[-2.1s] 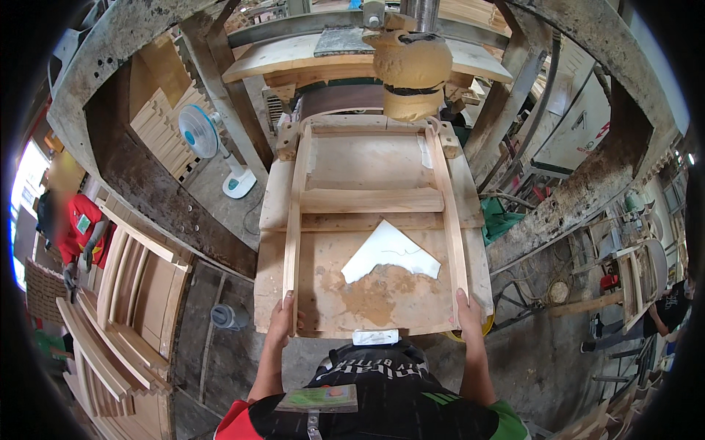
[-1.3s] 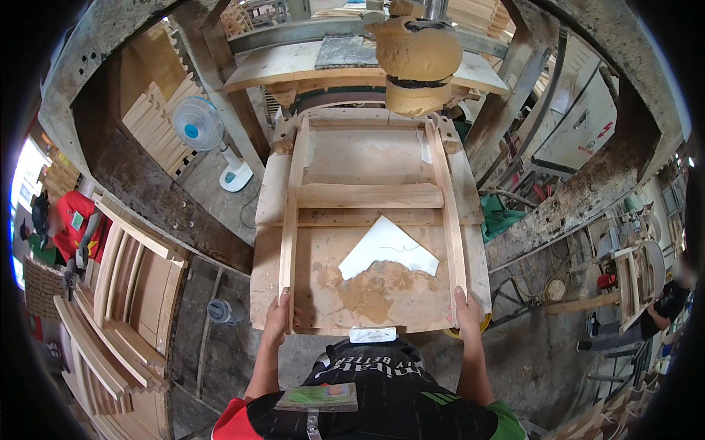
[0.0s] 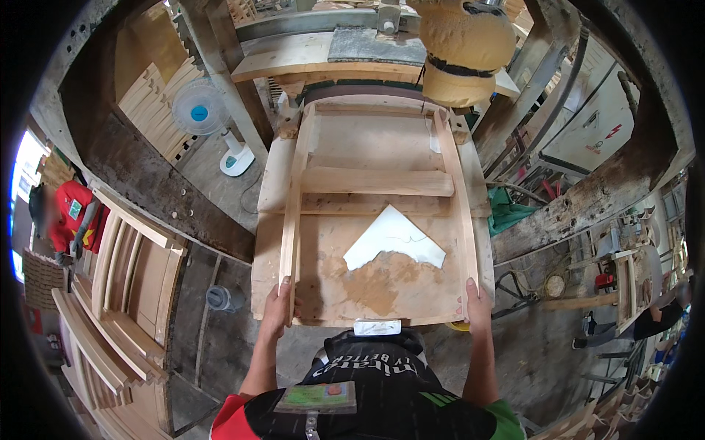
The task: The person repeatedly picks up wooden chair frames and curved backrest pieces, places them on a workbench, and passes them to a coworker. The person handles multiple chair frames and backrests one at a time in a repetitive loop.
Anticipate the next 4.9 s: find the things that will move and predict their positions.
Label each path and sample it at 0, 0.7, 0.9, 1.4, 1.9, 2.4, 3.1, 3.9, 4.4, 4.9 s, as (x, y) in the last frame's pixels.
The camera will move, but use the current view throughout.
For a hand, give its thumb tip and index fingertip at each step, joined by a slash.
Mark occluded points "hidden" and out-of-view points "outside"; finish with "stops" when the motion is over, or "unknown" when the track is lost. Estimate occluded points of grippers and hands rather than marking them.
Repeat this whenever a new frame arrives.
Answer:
wooden chair frame with curved dark backrest: (377, 181) (377, 183) (378, 182) (377, 182) (376, 181) (380, 183) (386, 202) (376, 255) (376, 276) (386, 292)
left hand: (287, 279)/(295, 288) (285, 278)/(292, 288) (286, 277)/(295, 288) (284, 271)/(300, 291) (286, 272)/(299, 291) (274, 270)/(290, 287) (243, 275)/(261, 291) (277, 358)/(290, 367) (290, 253)/(283, 258) (281, 275)/(278, 292)
right hand: (469, 279)/(463, 287) (468, 282)/(453, 285) (469, 281)/(453, 282) (469, 279)/(455, 285) (470, 280)/(456, 288) (466, 284)/(452, 289) (441, 316)/(432, 319) (458, 367)/(447, 362) (433, 342)/(441, 342) (439, 340)/(445, 336)

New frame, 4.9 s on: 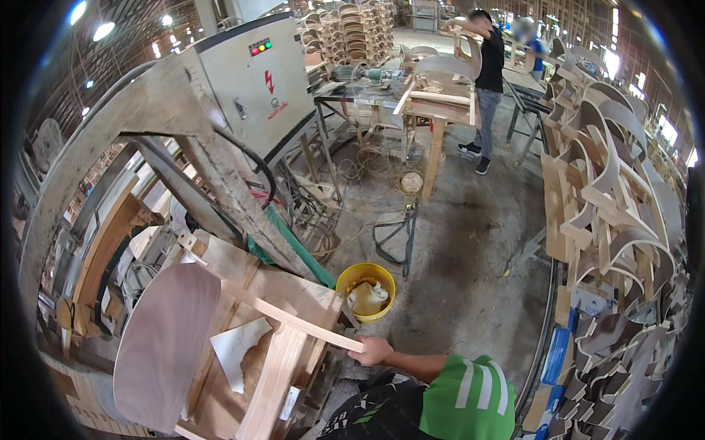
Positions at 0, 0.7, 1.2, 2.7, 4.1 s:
wooden chair frame with curved dark backrest: (273, 379) (410, 334) (559, 136) (661, 207) (650, 187)
left hand: (227, 438)/outside (309, 363)/(296, 362) (570, 150)/(543, 111) (666, 218)/(658, 214) (644, 194)/(636, 187)
right hand: (348, 353)/(352, 343) (481, 314)/(481, 308) (584, 250)/(574, 253) unknown

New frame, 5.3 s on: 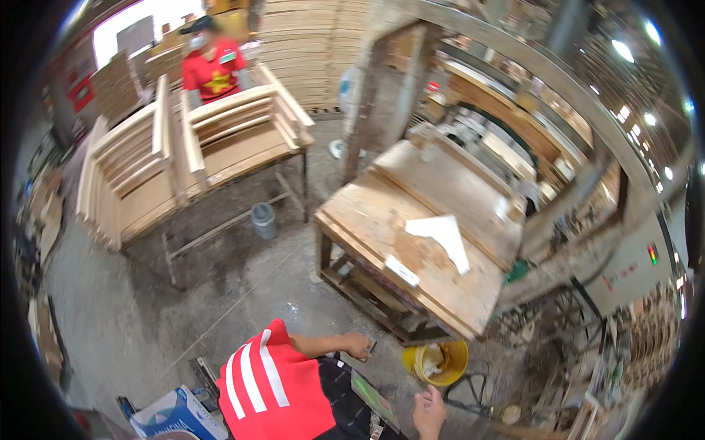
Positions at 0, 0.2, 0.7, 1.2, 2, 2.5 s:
light wooden H-shaped chair frame: (231, 102) (231, 102) (231, 102) (231, 102) (233, 120) (236, 133)
left hand: (372, 360)/(370, 349) (330, 318)/(325, 309) (245, 273)/(247, 282) (185, 170)/(188, 179) (199, 196)/(194, 194) (194, 209)/(191, 209)
right hand: (417, 396)/(429, 388) (376, 358)/(386, 346) (351, 282)/(354, 271) (311, 154)/(313, 150) (314, 156)/(319, 153) (303, 164)/(312, 163)

